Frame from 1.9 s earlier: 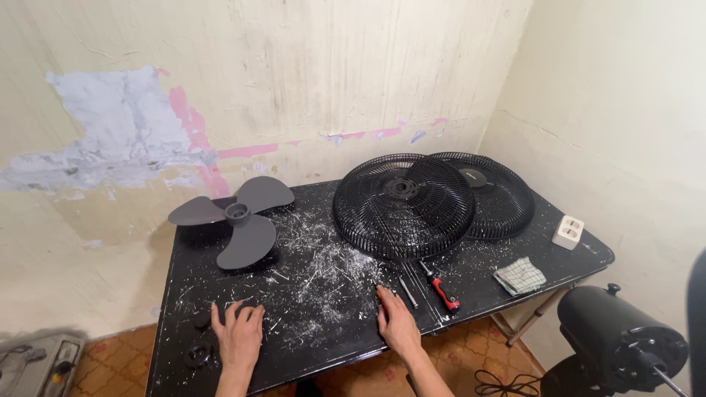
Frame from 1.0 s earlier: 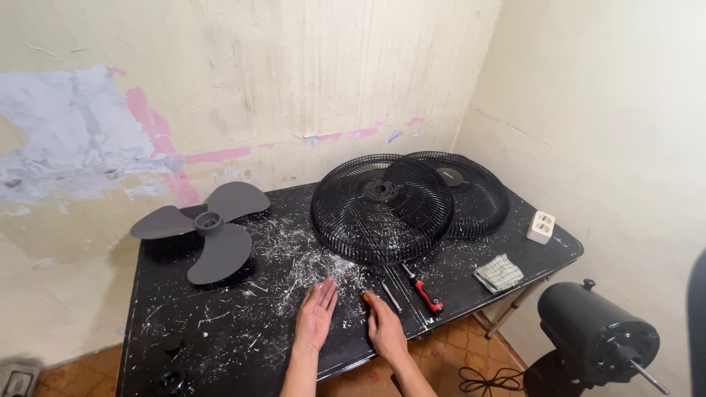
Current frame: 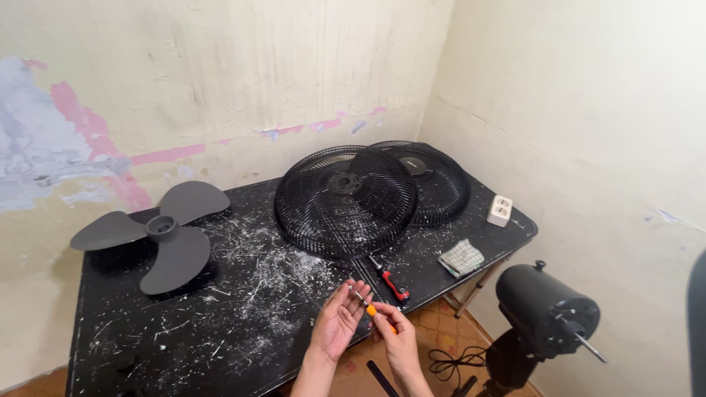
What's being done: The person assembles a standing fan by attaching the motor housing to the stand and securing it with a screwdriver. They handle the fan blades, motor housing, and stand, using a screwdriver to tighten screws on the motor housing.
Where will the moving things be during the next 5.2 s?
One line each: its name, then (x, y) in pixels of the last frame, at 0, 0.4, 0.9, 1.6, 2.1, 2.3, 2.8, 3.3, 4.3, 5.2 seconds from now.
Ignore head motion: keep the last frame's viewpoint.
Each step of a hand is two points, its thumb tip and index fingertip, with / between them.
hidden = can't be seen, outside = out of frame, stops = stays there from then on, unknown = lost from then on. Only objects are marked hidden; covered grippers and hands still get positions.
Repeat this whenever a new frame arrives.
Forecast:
red and yellow screwdriver: (377, 315) (412, 325) (459, 347) (500, 380) outside outside outside outside (572, 374) (572, 358)
small silver screw: hidden hidden hidden (504, 353) (531, 359) (533, 359) hidden hidden (537, 333) (532, 327)
left hand: (342, 287)/(350, 283) (384, 297)/(394, 293) (451, 326)/(462, 322) (470, 298)/(541, 315) (483, 303)/(575, 323) (488, 307)/(580, 328) (540, 345)/(578, 361) (565, 368)/(568, 365) (531, 338)/(543, 333) (524, 331)/(537, 327)
right hand: (377, 316)/(372, 306) (414, 327)/(409, 315) (458, 358)/(463, 326) (498, 389)/(496, 355) outside/(535, 366) outside/(537, 370) outside/(553, 391) outside/(578, 372) (567, 381)/(575, 361) (569, 367)/(579, 353)

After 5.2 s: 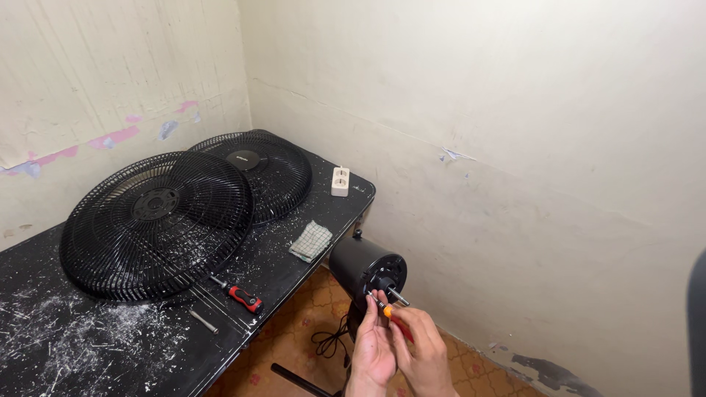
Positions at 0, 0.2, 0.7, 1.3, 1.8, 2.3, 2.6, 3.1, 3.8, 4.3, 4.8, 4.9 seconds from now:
red and yellow screwdriver: (394, 318) (393, 317) (397, 314) (395, 314) (396, 311) (398, 309) (401, 308) (403, 306) (399, 309) (398, 308) (390, 309) (391, 308)
left hand: (366, 301)/(377, 292) (365, 300)/(376, 292) (375, 305)/(385, 297) (372, 306)/(381, 295) (382, 305)/(391, 297) (381, 310)/(392, 305) (371, 316)/(356, 298) (387, 305)/(390, 292) (387, 312)/(369, 287) (391, 317)/(408, 304) (383, 301)/(399, 298) (381, 301)/(398, 292)
right hand: (394, 326)/(396, 311) (392, 324)/(397, 309) (393, 315)/(400, 300) (410, 338)/(414, 317) (415, 338)/(418, 312) (430, 340)/(415, 314) (421, 327)/(424, 308) (413, 325)/(427, 299) (406, 324)/(432, 335) (408, 318)/(421, 333) (412, 342)/(406, 313) (415, 335)/(411, 307)

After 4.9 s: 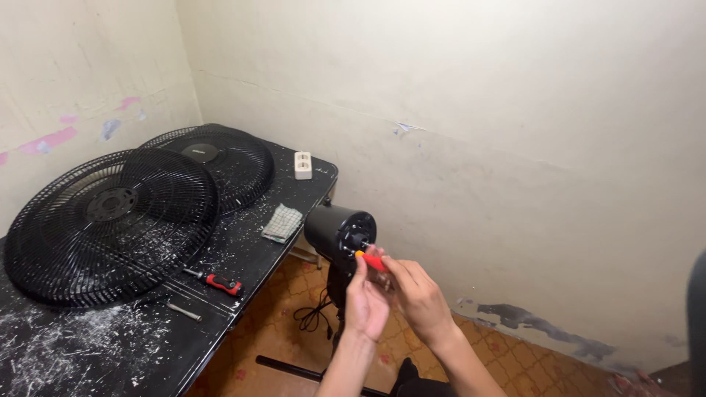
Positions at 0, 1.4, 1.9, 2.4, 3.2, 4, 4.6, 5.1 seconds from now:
left hand: (359, 260)/(374, 250) (356, 252)/(364, 245) (356, 253)/(363, 243) (351, 253)/(359, 243) (357, 257)/(361, 246) (361, 262)/(367, 252) stops

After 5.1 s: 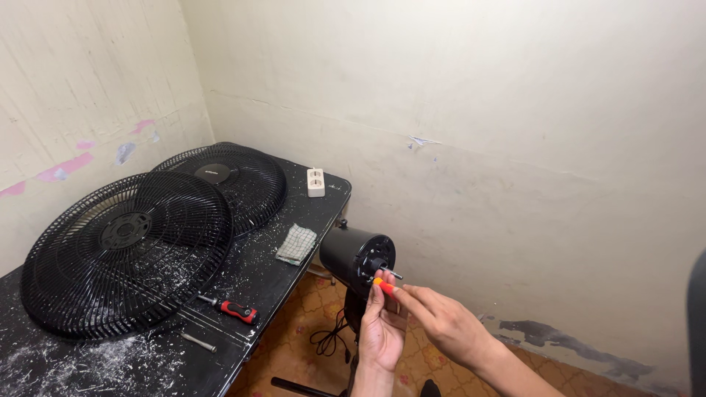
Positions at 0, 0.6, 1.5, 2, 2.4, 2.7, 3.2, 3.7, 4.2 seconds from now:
left hand: (374, 288)/(378, 274) (373, 287)/(378, 275) (370, 241)/(378, 231) (368, 243)/(376, 234) (365, 273)/(371, 232) (366, 273)/(370, 234) (366, 268)/(369, 232) (368, 274)/(370, 234) (369, 257)/(369, 231)
right hand: (416, 314)/(397, 288) (417, 316)/(399, 285) (401, 295)/(392, 272) (379, 291)/(389, 290) (398, 299)/(391, 285) (399, 299)/(387, 277) (392, 293)/(390, 283) (398, 299)/(391, 285) (394, 289)/(390, 272)

